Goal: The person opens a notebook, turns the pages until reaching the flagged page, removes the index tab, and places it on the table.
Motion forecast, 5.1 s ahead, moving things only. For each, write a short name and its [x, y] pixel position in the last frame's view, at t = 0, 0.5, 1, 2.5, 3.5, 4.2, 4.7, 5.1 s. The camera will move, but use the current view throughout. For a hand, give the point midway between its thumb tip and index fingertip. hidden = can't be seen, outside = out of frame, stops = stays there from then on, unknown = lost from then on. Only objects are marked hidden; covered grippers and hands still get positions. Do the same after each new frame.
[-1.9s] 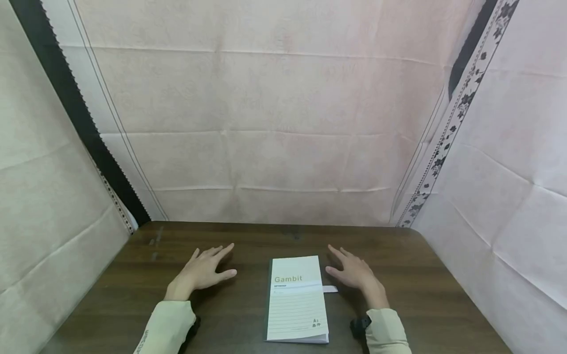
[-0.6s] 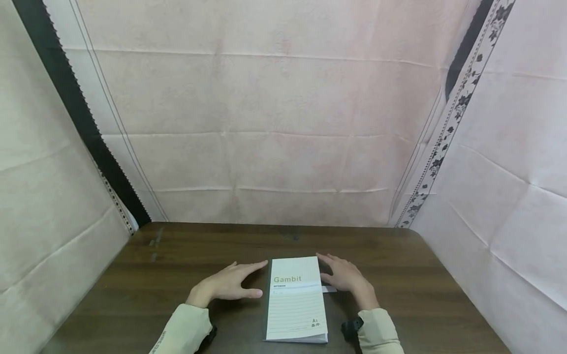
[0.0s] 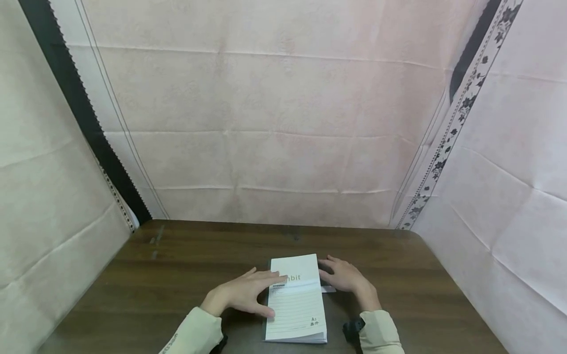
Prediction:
white Gambit notebook: [295, 298] [296, 297] [296, 300] [293, 296] [290, 296] [278, 292] [265, 293] [262, 293]
left hand: [279, 296] [291, 320] [294, 322] [297, 304] [263, 291] [246, 277] [235, 275] [230, 282]

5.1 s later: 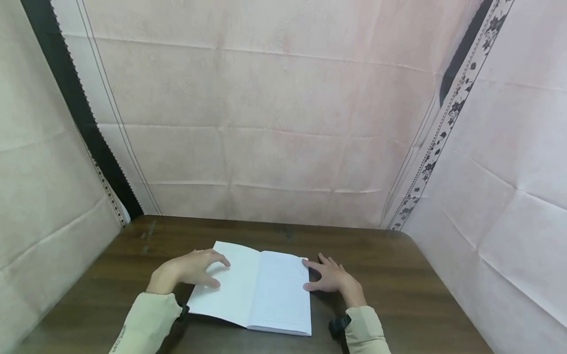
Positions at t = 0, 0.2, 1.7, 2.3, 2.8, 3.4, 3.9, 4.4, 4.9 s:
left hand: [222, 278] [217, 284] [256, 294] [277, 311] [282, 317] [276, 305] [271, 295] [260, 298] [260, 290]

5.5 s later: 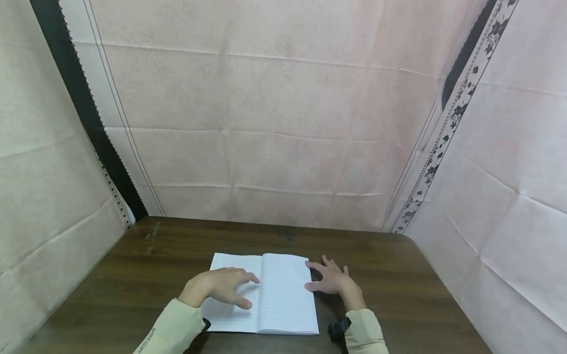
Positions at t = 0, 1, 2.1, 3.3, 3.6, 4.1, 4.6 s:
left hand: [253, 296] [262, 300] [284, 313] [289, 292] [288, 283] [281, 283] [268, 272]

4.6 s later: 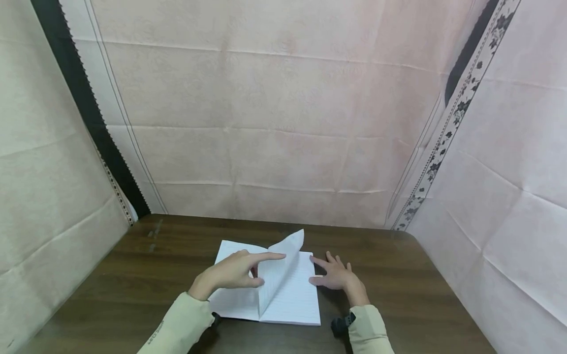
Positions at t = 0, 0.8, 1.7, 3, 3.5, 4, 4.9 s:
left hand: [270, 269] [244, 270] [240, 277] [279, 302] [288, 308] [288, 308] [286, 268]

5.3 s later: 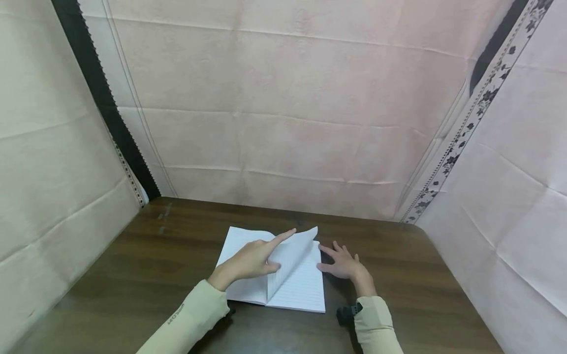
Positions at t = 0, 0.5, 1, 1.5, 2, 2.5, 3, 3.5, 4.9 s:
left hand: [284, 249] [266, 254] [255, 258] [242, 265] [234, 268] [246, 267] [271, 279] [285, 285] [286, 277]

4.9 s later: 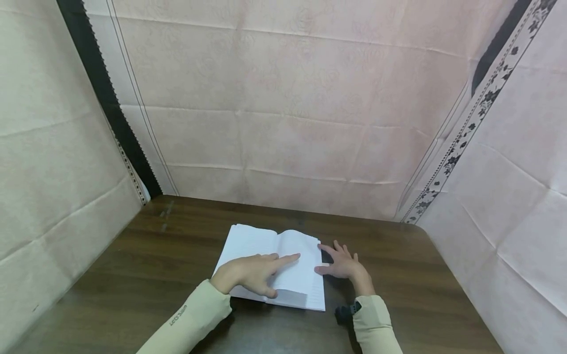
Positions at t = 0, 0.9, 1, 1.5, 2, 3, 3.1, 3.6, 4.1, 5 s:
left hand: [287, 276] [276, 246] [272, 244] [255, 249] [244, 259] [266, 277] [270, 278] [282, 284] [288, 292] [292, 282]

